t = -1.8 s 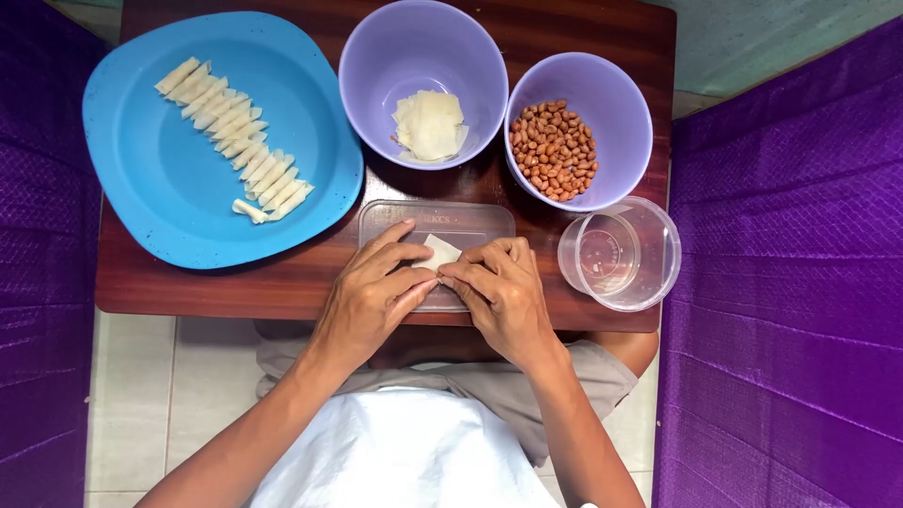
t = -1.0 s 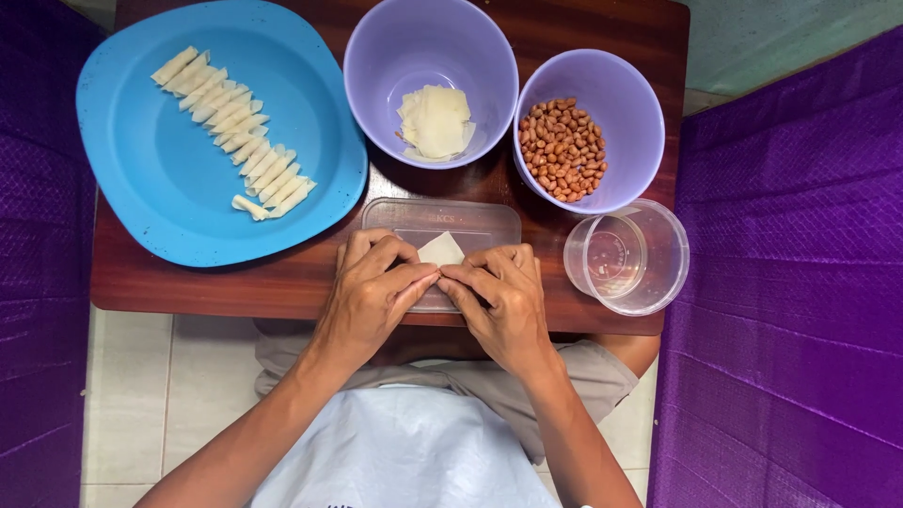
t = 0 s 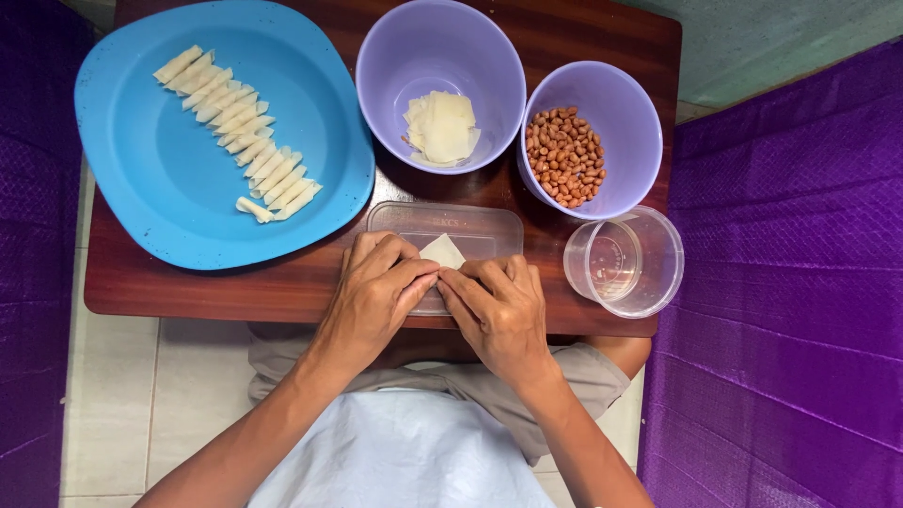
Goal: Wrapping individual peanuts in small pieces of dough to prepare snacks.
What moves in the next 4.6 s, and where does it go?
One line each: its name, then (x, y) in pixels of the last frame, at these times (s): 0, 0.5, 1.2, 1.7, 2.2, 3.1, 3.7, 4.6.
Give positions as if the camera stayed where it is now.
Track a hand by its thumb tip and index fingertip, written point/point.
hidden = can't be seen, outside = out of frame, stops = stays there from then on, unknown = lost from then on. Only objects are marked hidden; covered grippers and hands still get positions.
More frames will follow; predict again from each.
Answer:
pale dough wrapper: (443, 254) (437, 255) (444, 255) (447, 253) (444, 252) (455, 253) (455, 253) (474, 284)
left hand: (434, 276)/(437, 275) (428, 274)/(434, 273) (432, 275)/(433, 275) (433, 273)/(434, 271) (432, 269)/(434, 265) (439, 264)/(442, 260) (440, 262)/(441, 260) (461, 294)/(476, 269)
right hand: (443, 279)/(440, 274) (441, 274)/(436, 270) (440, 271)/(439, 267) (444, 269)/(441, 266) (442, 268)/(442, 266) (447, 266)/(450, 265) (449, 263)/(449, 261) (476, 282)/(469, 306)

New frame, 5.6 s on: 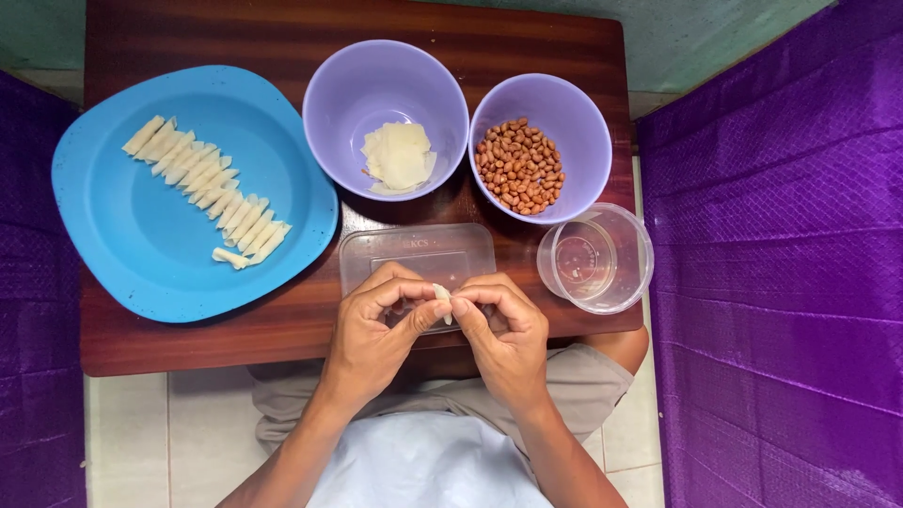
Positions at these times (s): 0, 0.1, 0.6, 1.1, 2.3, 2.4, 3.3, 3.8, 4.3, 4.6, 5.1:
pale dough wrapper: (443, 301) (448, 300) (512, 296) (544, 291) (537, 294) (537, 295) (524, 292) (528, 297) (514, 292) (508, 297) (496, 302)
left hand: (451, 307)/(448, 298) (455, 306)/(451, 299) (524, 298)/(517, 295) (560, 295)/(549, 288) (549, 297)/(539, 292) (548, 297)/(537, 294) (533, 292)/(524, 285) (537, 309)/(530, 300) (521, 310)/(513, 295) (516, 313)/(506, 298) (504, 321)/(500, 286)
right hand: (454, 302)/(452, 302) (459, 305)/(458, 304) (633, 284)/(600, 274) (627, 271)/(595, 275) (598, 349)/(557, 295) (593, 348)/(559, 293) (592, 343)/(566, 292) (547, 309)/(574, 285) (530, 314)/(569, 313) (530, 319)/(585, 307) (516, 314)/(572, 304)

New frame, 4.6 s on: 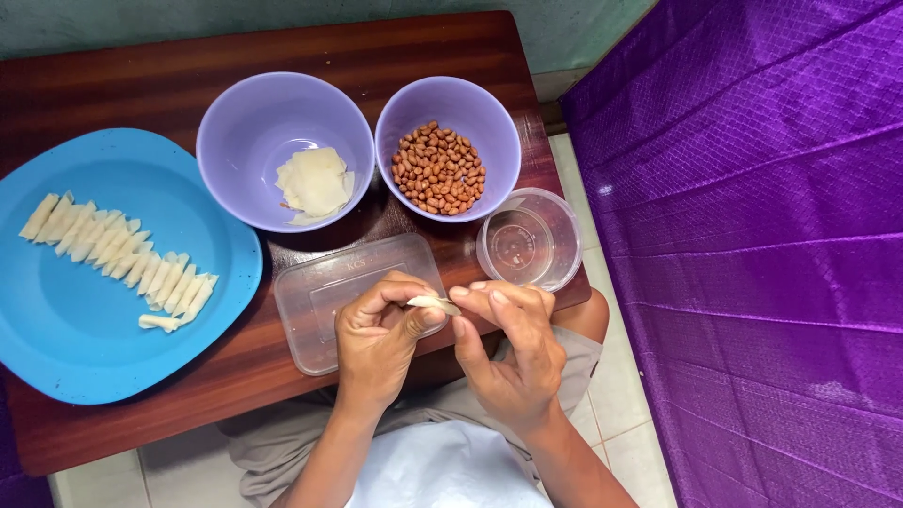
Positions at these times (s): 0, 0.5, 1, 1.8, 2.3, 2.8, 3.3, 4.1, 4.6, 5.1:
pale dough wrapper: (430, 302) (419, 309) (412, 320) (398, 329) (226, 362) (102, 323) (128, 308) (116, 318) (109, 324) (109, 324)
pale dough wrapper: hidden hidden hidden hidden hidden hidden hidden hidden (249, 214) (255, 241)
left hand: (441, 316)/(429, 304) (433, 326)/(424, 293) (418, 334)/(413, 320) (396, 348)/(390, 329) (161, 412)/(156, 409) outside (64, 337)/(49, 321) (67, 323)/(44, 298) (195, 262)/(189, 227) (218, 272)/(186, 226)
right hand: (453, 319)/(488, 296) (436, 317)/(472, 296) (424, 330)/(456, 294) (407, 338)/(429, 285) (190, 411)/(136, 355) (46, 373)/outside (62, 340)/(6, 313) (150, 296)/(158, 294) (279, 211)/(257, 198) (267, 243)/(252, 187)

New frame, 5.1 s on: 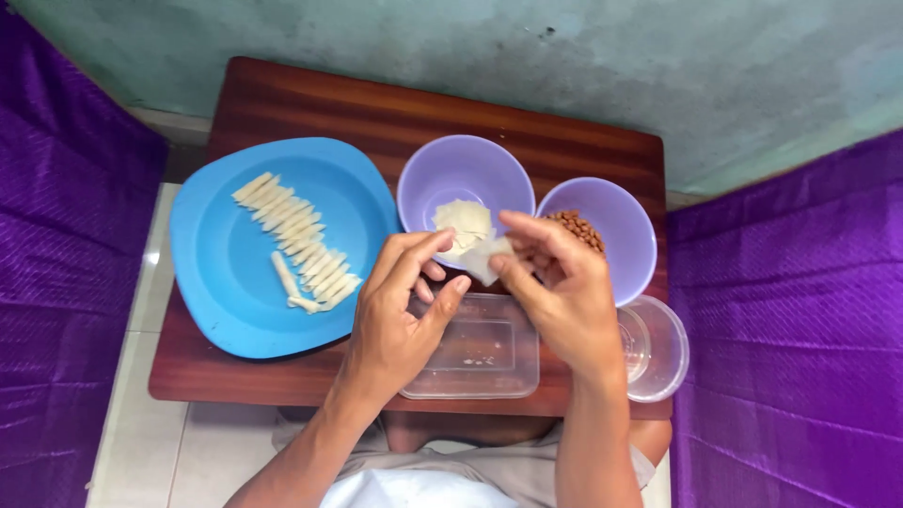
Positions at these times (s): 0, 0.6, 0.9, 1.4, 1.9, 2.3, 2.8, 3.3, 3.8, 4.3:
pale dough wrapper: (484, 260) (482, 257) (495, 329) (500, 357) (500, 360) (500, 359) (486, 347) (486, 352) (485, 343) (497, 343)
left hand: (469, 279)/(457, 233) (461, 253)/(465, 249) (484, 326)/(488, 316) (494, 349)/(498, 319) (491, 353)/(501, 324) (494, 351)/(503, 317) (492, 357)/(487, 305) (482, 342)/(490, 306) (491, 347)/(492, 302) (481, 337)/(486, 295)
right hand: (492, 265)/(502, 217) (535, 227)/(539, 196) (511, 328)/(523, 282) (518, 362)/(530, 327) (525, 355)/(533, 320) (523, 346)/(516, 314) (503, 340)/(511, 312) (501, 341)/(500, 315) (509, 340)/(513, 312) (521, 341)/(530, 311)

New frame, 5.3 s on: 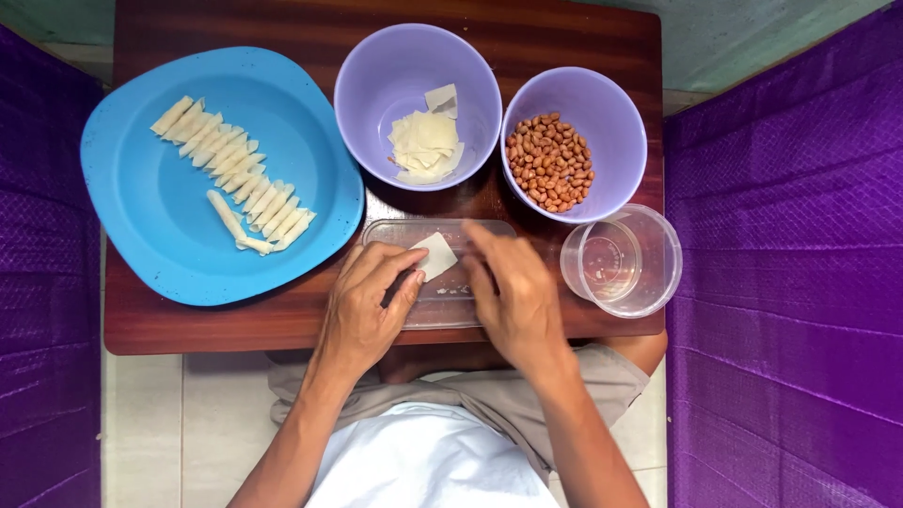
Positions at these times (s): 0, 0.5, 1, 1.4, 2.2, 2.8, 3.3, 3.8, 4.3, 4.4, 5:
pale dough wrapper: (435, 257) (442, 268) (470, 257) (470, 257) (470, 257) (470, 257) (470, 257) (470, 257) (456, 258) stops
reddish-brown peanut: hidden hidden hidden hidden hidden hidden hidden (494, 265) (449, 276) (453, 277) hidden
left hand: (422, 269)/(431, 251) (422, 271)/(433, 251) (479, 216)/(496, 185) (520, 187)/(523, 175) (523, 190)/(528, 180) (524, 189)/(526, 181) (522, 190)/(525, 183) (506, 256)/(520, 242) (452, 288)/(457, 264) (451, 288)/(456, 266) (450, 285)/(451, 272)
right hand: (466, 260)/(461, 224) (447, 281)/(457, 239) (532, 250)/(532, 244) (533, 183)/(530, 137) (611, 147)/(602, 140) (612, 145)/(606, 142) (576, 150)/(584, 153) (512, 287)/(499, 269) (467, 282)/(454, 279) stops

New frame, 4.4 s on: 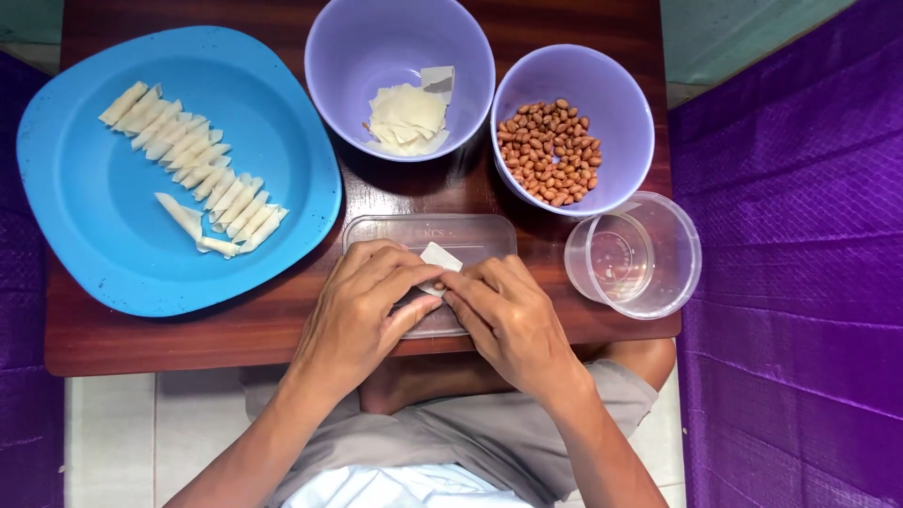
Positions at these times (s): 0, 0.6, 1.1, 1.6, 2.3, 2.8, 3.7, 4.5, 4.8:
left hand: (435, 298)/(440, 273) (433, 294)/(434, 281) (431, 294)/(433, 288) (424, 290)/(431, 282) (431, 288)/(435, 284) (432, 286)/(434, 284) (436, 279)/(437, 279) (442, 286)/(441, 277) (444, 285)/(442, 276)
right hand: (451, 292)/(438, 284) (449, 291)/(438, 285) (445, 295)/(436, 292) (437, 288)/(434, 285) (439, 285)/(438, 285) (443, 286)/(437, 283) (447, 280)/(443, 275) (458, 289)/(454, 267) (459, 285)/(456, 273)

